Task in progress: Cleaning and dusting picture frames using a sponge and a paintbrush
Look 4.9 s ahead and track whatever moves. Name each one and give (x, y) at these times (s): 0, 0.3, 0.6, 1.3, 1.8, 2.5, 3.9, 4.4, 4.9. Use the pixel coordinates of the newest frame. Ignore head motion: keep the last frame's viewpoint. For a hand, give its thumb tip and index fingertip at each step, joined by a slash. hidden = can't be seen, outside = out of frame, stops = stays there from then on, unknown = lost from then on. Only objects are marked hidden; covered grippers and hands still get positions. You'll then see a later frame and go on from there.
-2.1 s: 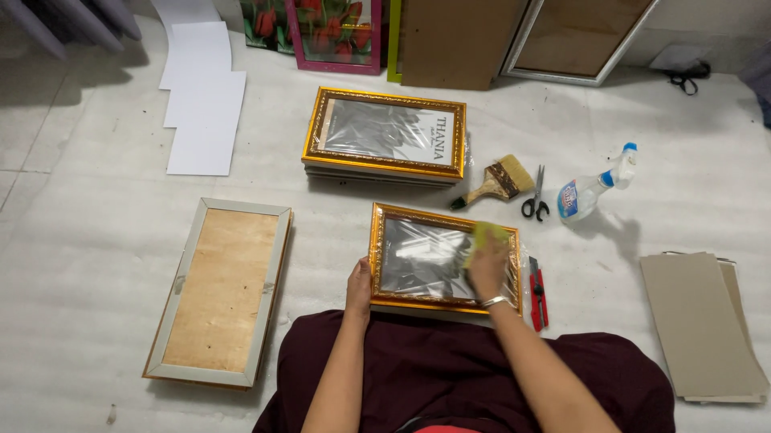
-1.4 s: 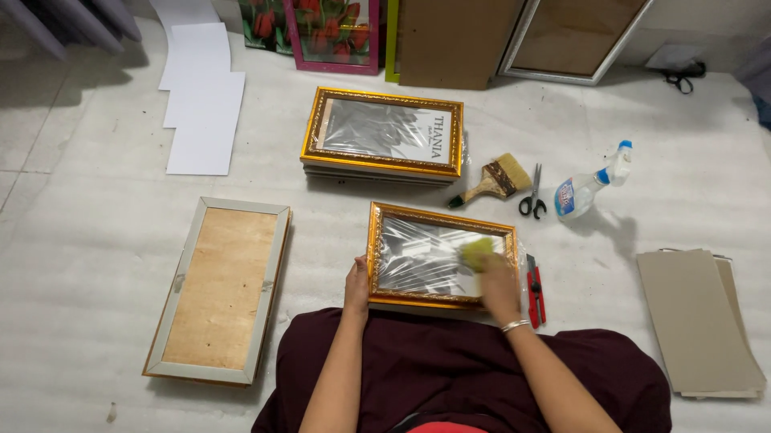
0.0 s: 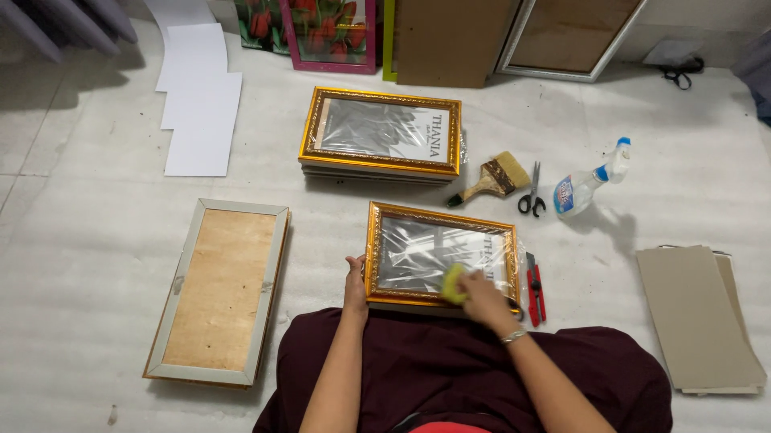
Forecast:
yellow and black cleaning cloth: (454, 284) (370, 276) (392, 287) (426, 285) (399, 285) (421, 274) (533, 256) hidden hidden
left hand: (346, 255)/(373, 254) (340, 259)/(370, 256) (337, 260)/(372, 256) (339, 258)/(373, 255) (341, 258)/(372, 254) (343, 253)/(370, 251) (366, 269)/(358, 263) (377, 255)/(374, 252) (389, 273)/(368, 260)
right hand: (469, 302)/(460, 289) (388, 296)/(373, 275) (412, 307)/(401, 292) (438, 302)/(432, 287) (416, 302)/(407, 289) (427, 293)/(424, 274) (532, 263)/(543, 237) (538, 256)/(525, 259) (522, 266)/(519, 262)

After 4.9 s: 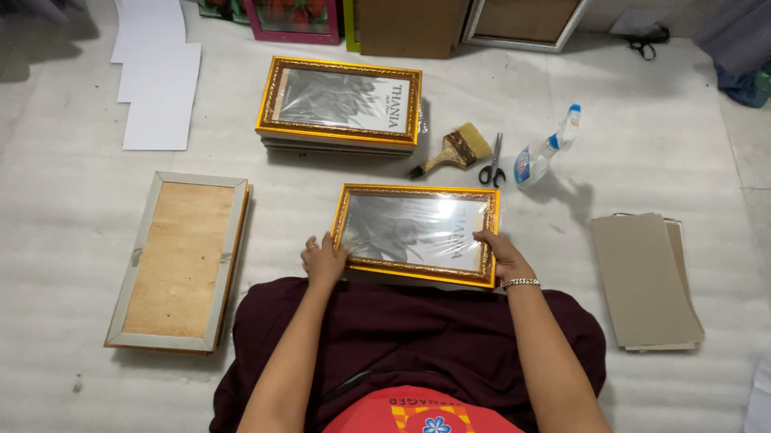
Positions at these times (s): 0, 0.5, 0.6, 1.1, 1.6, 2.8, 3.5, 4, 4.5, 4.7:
yellow and black cleaning cloth: hidden hidden hidden (462, 314) (360, 238) (428, 254) (359, 231) (445, 226) (360, 209) (427, 204)
left hand: (348, 246)/(329, 235) (463, 274)/(467, 272) (454, 262)/(470, 264) (447, 310)/(449, 299) (380, 254)/(370, 243) (422, 262)/(425, 232) (354, 231)/(336, 211) (436, 225)/(445, 207) (358, 207)/(342, 186) (432, 202)/(422, 185)
right hand: (479, 237)/(478, 234) (474, 227)/(477, 226) (472, 226)/(476, 226) (473, 227)/(475, 227) (478, 224)/(475, 223) (475, 232)/(477, 233) (476, 230)/(476, 237) (483, 212)/(475, 221) (491, 219)/(471, 223) (493, 220)/(469, 224)

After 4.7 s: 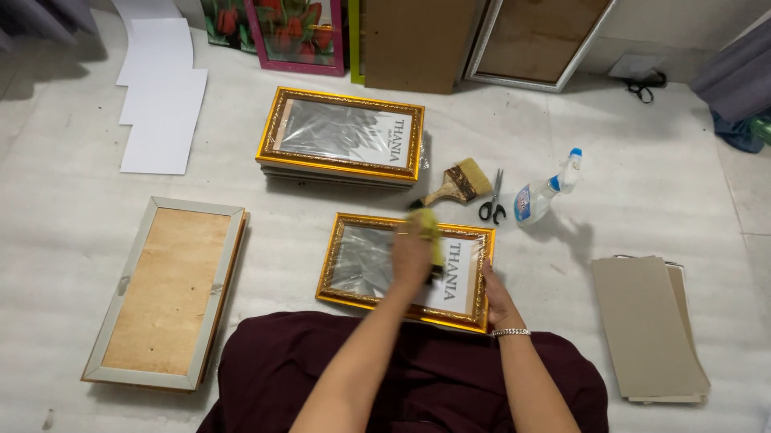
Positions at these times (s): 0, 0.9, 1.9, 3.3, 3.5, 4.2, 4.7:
yellow and black cleaning cloth: (425, 238) (359, 254) (342, 256) (409, 277) (468, 292) (332, 246) (466, 237)
left hand: (430, 237)/(421, 219) (350, 255)/(344, 234) (335, 259)/(334, 235) (406, 284)/(406, 261) (461, 303)/(472, 276) (331, 243)/(319, 224) (472, 244)/(469, 222)

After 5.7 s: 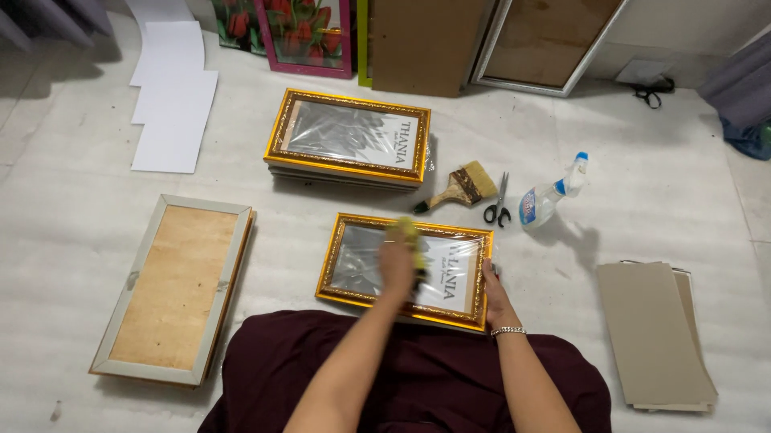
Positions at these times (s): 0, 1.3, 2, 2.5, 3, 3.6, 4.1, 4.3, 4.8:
gold picture frame with grey flower print: (406, 273) (411, 273) (419, 264) (422, 254) (409, 264) (391, 284) (378, 289) (368, 292) (345, 265)
yellow and black cleaning cloth: (408, 245) (441, 296) (446, 223) (522, 243) (521, 262) stops
left hand: (405, 242)/(407, 227) (435, 298)/(445, 283) (452, 223)/(428, 209) (550, 232)/(538, 236) (358, 258)/(353, 244) (325, 252)/(333, 259) (332, 261)/(338, 267) (323, 259)/(332, 266) (308, 257)/(315, 252)
right hand: (495, 259)/(471, 264) (495, 262)/(471, 267) (483, 261)/(483, 257) (485, 260)/(477, 257) (484, 262)/(470, 261) (510, 273)/(491, 269) (492, 273)/(488, 268) (488, 279)/(484, 274) (480, 263)/(486, 249)

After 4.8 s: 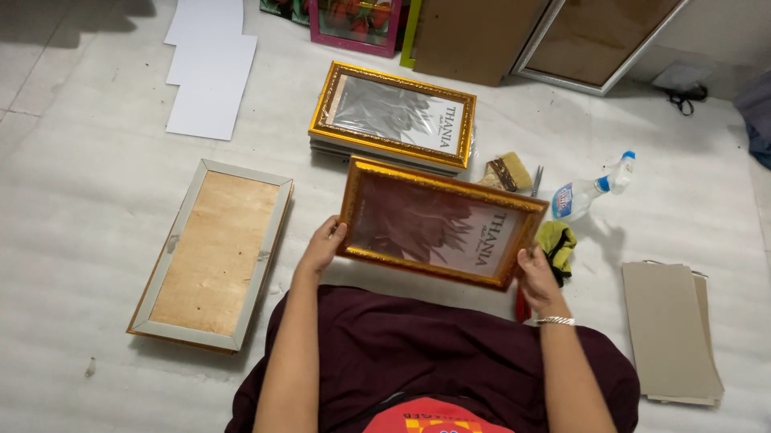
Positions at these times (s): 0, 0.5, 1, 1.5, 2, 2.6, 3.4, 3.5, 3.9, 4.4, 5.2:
gold picture frame with grey flower print: (438, 224) (436, 224) (420, 276) (408, 225) (400, 113) (391, 109) (406, 114) stops
picture frame with grey-edged plywood back: (213, 253) (213, 253) (213, 253) (213, 253) (213, 253) (213, 253) (213, 253) (213, 253) (233, 249) (262, 246) (446, 256)
left hand: (349, 224)/(354, 221) (344, 223)/(347, 211) (337, 260)/(335, 265) (315, 238)/(307, 225) (321, 114)/(319, 100) (312, 112)/(292, 104) (229, 278)/(207, 272) (217, 299)/(185, 304) (221, 324)/(199, 334) (204, 313)/(188, 316) (380, 252)/(368, 233)
right hand: (521, 243)/(524, 231) (506, 250)/(511, 236) (499, 287)/(502, 287) (500, 251)/(508, 239) (470, 157)/(485, 139) (461, 147)/(477, 138) (305, 227)/(305, 222) (295, 212)/(294, 205) (292, 188)/(297, 174) (350, 208)/(351, 198) (513, 295)/(521, 288)

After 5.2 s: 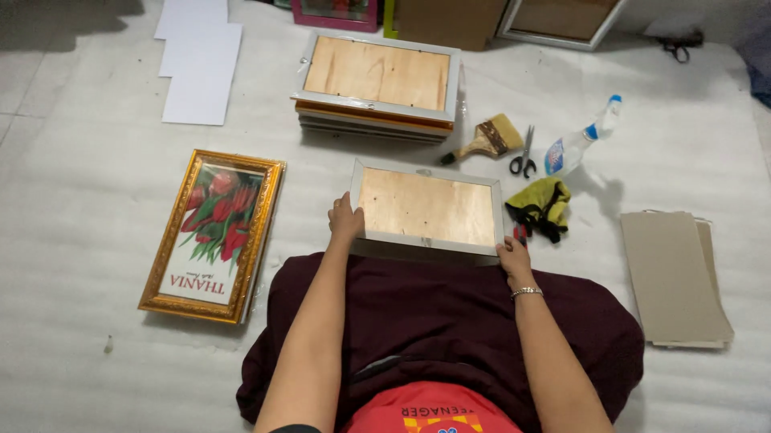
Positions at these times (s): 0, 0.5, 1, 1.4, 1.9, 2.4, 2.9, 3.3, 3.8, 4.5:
yellow and black cleaning cloth: (540, 207) (540, 207) (540, 207) (540, 207) (540, 207) (538, 186) (548, 179) stops
wide wooden paintbrush: (488, 140) (488, 140) (488, 140) (488, 140) (488, 140) (488, 140) (488, 140) (488, 140) (488, 140) (517, 171)
left hand: (361, 210)/(348, 194) (366, 225)/(339, 202) (375, 244)/(342, 209) (370, 249)/(346, 211) (371, 229)/(344, 207) (359, 207)/(335, 210) (330, 206)/(327, 216) (337, 211)/(315, 205) (344, 209)/(313, 209) (348, 206)/(313, 208)
right hand: (496, 243)/(504, 238) (480, 254)/(497, 244) (493, 254)/(502, 251) (485, 247)/(494, 249) (494, 239)/(510, 224) (508, 204)/(517, 190) (525, 217)/(539, 193) (499, 225)/(507, 219) (453, 158)/(463, 147) (521, 163)/(530, 148)

